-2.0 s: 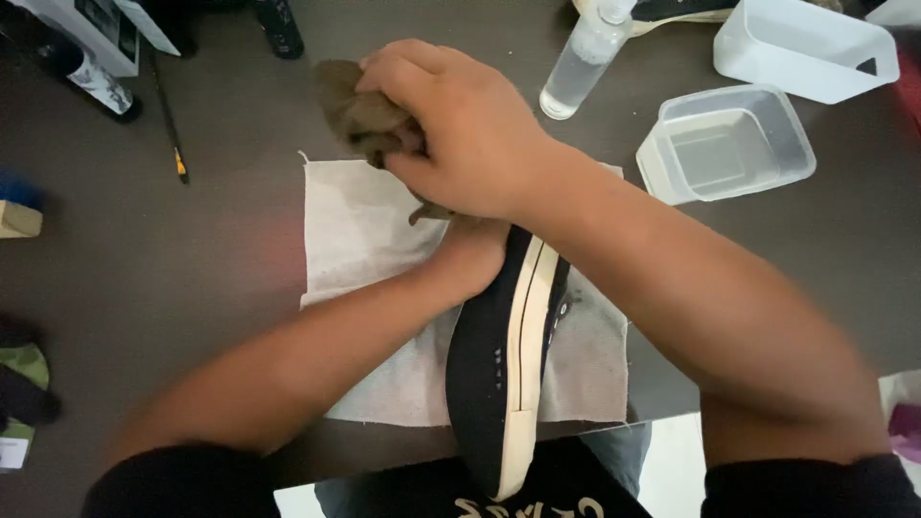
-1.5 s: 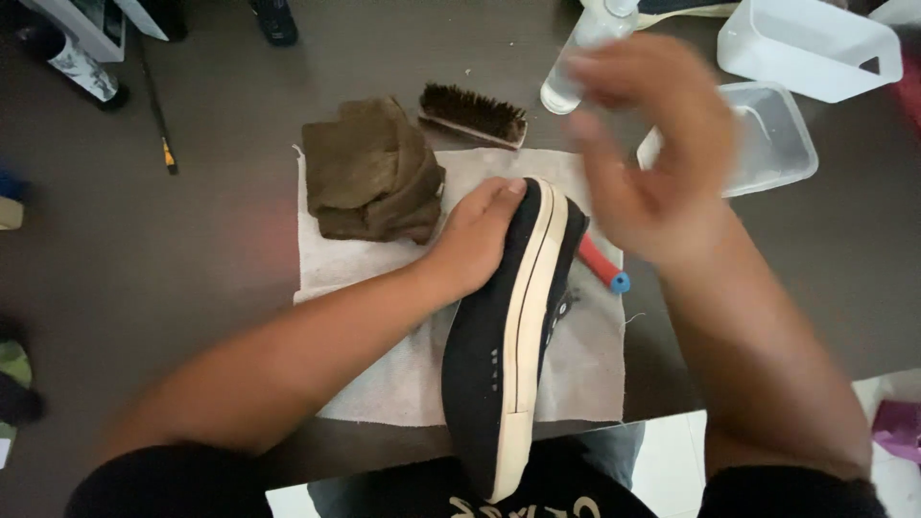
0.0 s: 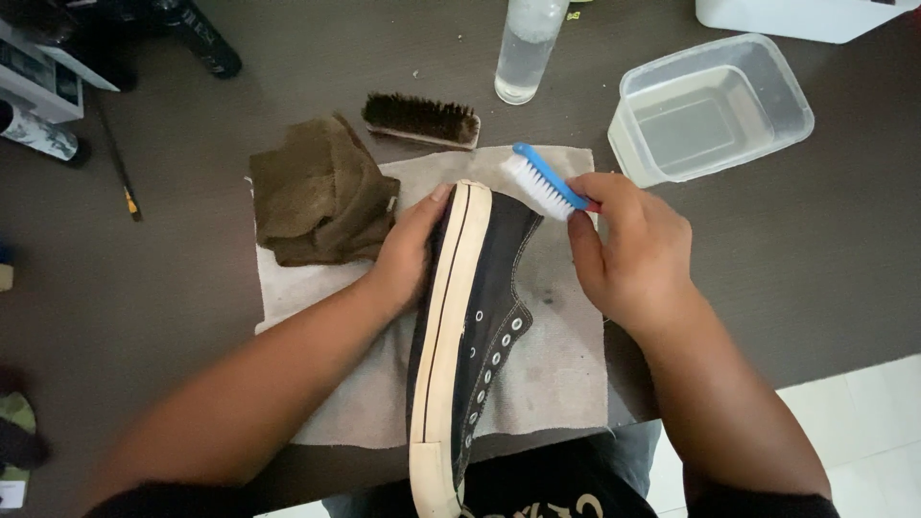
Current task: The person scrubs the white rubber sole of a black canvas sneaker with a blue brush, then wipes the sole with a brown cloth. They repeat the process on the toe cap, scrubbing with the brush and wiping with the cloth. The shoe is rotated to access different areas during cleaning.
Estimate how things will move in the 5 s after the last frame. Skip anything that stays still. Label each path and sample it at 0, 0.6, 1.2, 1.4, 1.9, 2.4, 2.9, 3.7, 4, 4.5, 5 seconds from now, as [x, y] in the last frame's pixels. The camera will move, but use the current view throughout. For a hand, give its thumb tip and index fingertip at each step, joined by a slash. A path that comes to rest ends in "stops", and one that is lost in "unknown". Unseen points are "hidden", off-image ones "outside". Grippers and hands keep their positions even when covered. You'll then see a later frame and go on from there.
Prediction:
black canvas sneaker with white sole: [463, 338] [461, 346] [464, 345] [457, 361] [470, 339] [455, 352] [468, 337] [454, 366] [461, 352] [455, 360] [464, 349]
blue scrub brush with red handle: [561, 190] [521, 273] [491, 211] [479, 296] [524, 185] [486, 300] [522, 195] [472, 333] [492, 276] [491, 320] [509, 240]
left hand: [444, 186]/[477, 204] [452, 191]/[479, 213] [459, 194]/[482, 210] [459, 194]/[492, 198] [464, 192]/[483, 214] [467, 195]/[485, 208] [465, 192]/[486, 203] [468, 202]/[485, 216] [467, 198]/[483, 210] [469, 199]/[487, 212] [470, 201]/[478, 230]
right hand: [581, 213]/[578, 185] [504, 269]/[524, 250] [469, 177]/[500, 192] [452, 231]/[481, 251] [495, 160]/[523, 178] [458, 258]/[489, 258] [500, 170]/[524, 185] [462, 269]/[493, 282] [481, 227]/[510, 232] [470, 271]/[497, 272] [492, 201]/[513, 215]

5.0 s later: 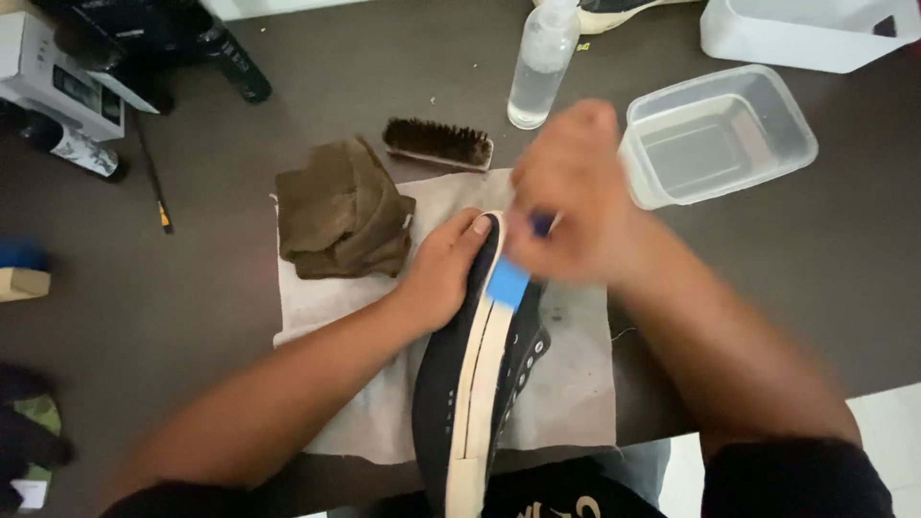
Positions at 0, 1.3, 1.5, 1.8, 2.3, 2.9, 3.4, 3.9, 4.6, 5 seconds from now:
black canvas sneaker with white sole: [475, 363] [476, 367] [459, 381] [459, 381] [476, 368] stops
blue scrub brush with red handle: [521, 256] [535, 243] [496, 365] [498, 356] [547, 236] [520, 300] [520, 298] [540, 262] [546, 247] [536, 278]
right hand: [506, 220]/[525, 234] [524, 209]/[548, 222] [488, 303]/[505, 323] [486, 287]/[514, 305] [540, 203]/[564, 213] [530, 240]/[537, 262] [513, 264]/[540, 278] [533, 212]/[563, 227] [535, 216]/[564, 229] [521, 250]/[547, 260]

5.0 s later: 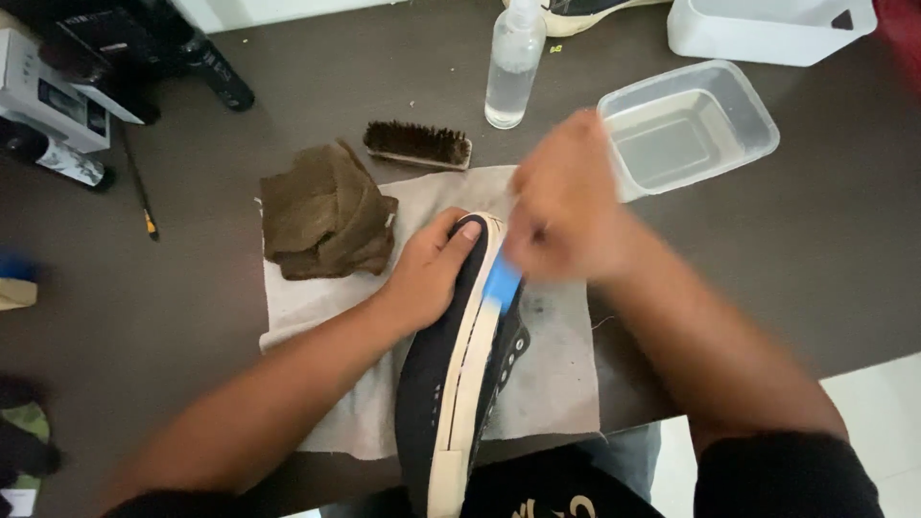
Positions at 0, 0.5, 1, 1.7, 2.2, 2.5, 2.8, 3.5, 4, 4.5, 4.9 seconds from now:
blue scrub brush with red handle: [512, 265] [494, 312] [500, 282] [486, 348] [529, 230] [527, 232] [518, 248] [529, 221] [509, 287] [504, 274] [499, 317]
right hand: [497, 237]/[522, 247] [496, 251]/[525, 262] [509, 217]/[529, 225] [479, 283]/[508, 290] [520, 205]/[545, 217] [522, 182]/[551, 199] [512, 211]/[537, 225] [518, 186]/[541, 203] [502, 224]/[527, 232] [507, 216]/[521, 237] [492, 240]/[518, 254]

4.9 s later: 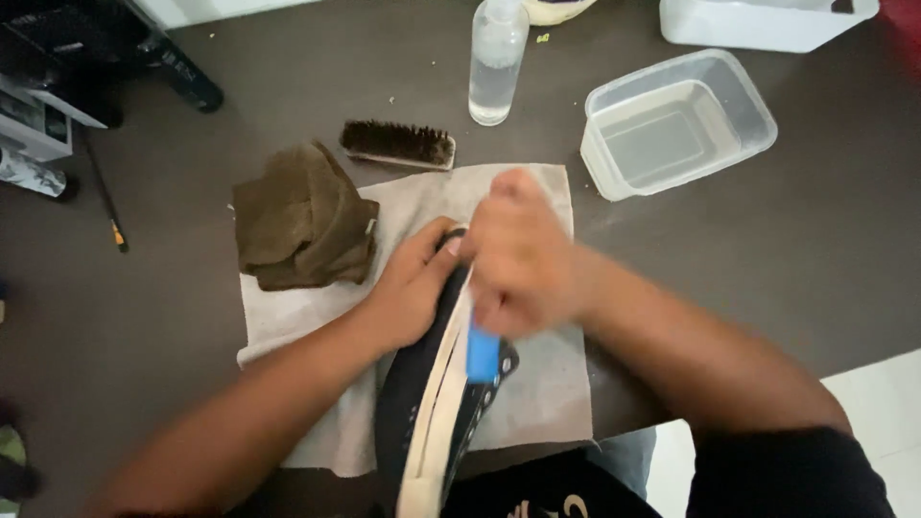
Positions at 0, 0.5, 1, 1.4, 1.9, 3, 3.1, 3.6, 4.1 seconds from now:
black canvas sneaker with white sole: [435, 377] [442, 371] [441, 375] [438, 378] [438, 377] [440, 358] [437, 361] [439, 379] [438, 362]
brown cloth: [302, 220] [302, 220] [302, 220] [302, 220] [302, 220] [302, 220] [302, 220] [292, 231] [385, 111]
blue scrub brush with red handle: [486, 338] [502, 244] [545, 176] [523, 204] [520, 219] [484, 218] [482, 221] [469, 237] [455, 256]
left hand: [456, 232]/[474, 244] [451, 232]/[469, 244] [440, 222]/[463, 241] [439, 217]/[457, 242] [436, 218]/[464, 234] [430, 211]/[455, 213] [430, 212]/[453, 229] [431, 214]/[460, 198] [432, 215]/[458, 229]
right hand: [477, 257]/[506, 269] [500, 185]/[525, 204] [577, 170]/[562, 155] [550, 212]/[550, 204] [543, 227]/[541, 224] [500, 218]/[498, 202] [439, 186]/[442, 174] [304, 235]/[320, 193] [481, 144]/[407, 70]

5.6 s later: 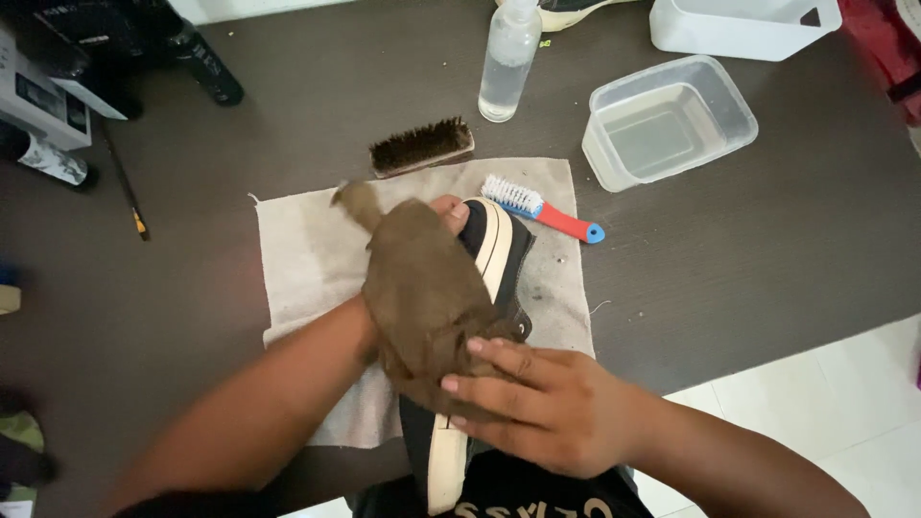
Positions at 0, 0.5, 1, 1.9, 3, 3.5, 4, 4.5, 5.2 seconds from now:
black canvas sneaker with white sole: [482, 288] [480, 280] [452, 366] [460, 339] [464, 350] [453, 355] [465, 323] [457, 346] [493, 239]
brown cloth: [427, 302] [442, 367] [516, 265] [582, 119] [494, 355] [475, 234] [439, 450] [474, 194] [464, 357]
left hand: [463, 211]/[466, 194] [453, 202]/[467, 217] [456, 199]/[474, 221] [448, 198]/[471, 217] [462, 207]/[472, 228] [461, 214]/[480, 196] [465, 208]/[469, 235] [446, 202]/[470, 216] [482, 230]/[488, 243]
right hand: [484, 427]/[461, 419] [585, 478]/[525, 464] [604, 262]/[601, 202] [553, 168]/[646, 71] [600, 390]/[541, 329] [500, 281]/[473, 239] [535, 510]/[461, 455] [504, 221]/[484, 166] [397, 329]/[371, 259]

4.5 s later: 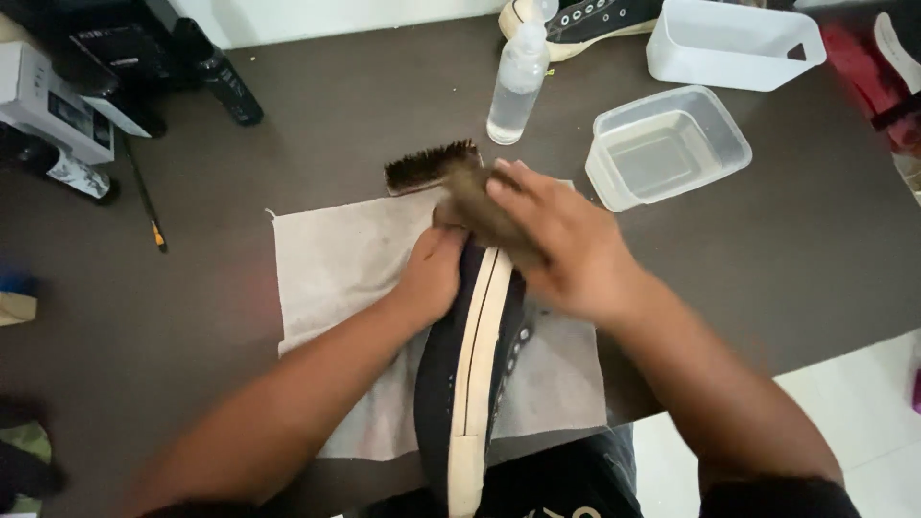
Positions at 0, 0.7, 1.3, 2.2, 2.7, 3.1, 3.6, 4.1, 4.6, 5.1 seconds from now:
black canvas sneaker with white sole: [469, 360] [503, 256] [470, 375] [479, 345] [445, 297] [352, 222] [457, 254] [489, 288] stops
brown cloth: [486, 213] [472, 379] [375, 202] stops
left hand: [461, 220]/[483, 234] [492, 248]/[498, 260] [467, 209]/[499, 213] [457, 206]/[477, 220] [361, 157]/[398, 156] [146, 253]/[204, 124] [389, 381]/[394, 182] [432, 446]/[429, 306] [442, 445]/[438, 310] [441, 447]/[450, 290]
right hand: [521, 239]/[505, 187] [417, 341]/[392, 274] [374, 199]/[376, 139] [550, 252]/[559, 265] [603, 359]/[555, 302] [511, 316]/[520, 259] [569, 224]/[579, 170] [591, 220]/[587, 157] [580, 221]/[582, 159] [574, 221]/[572, 162]

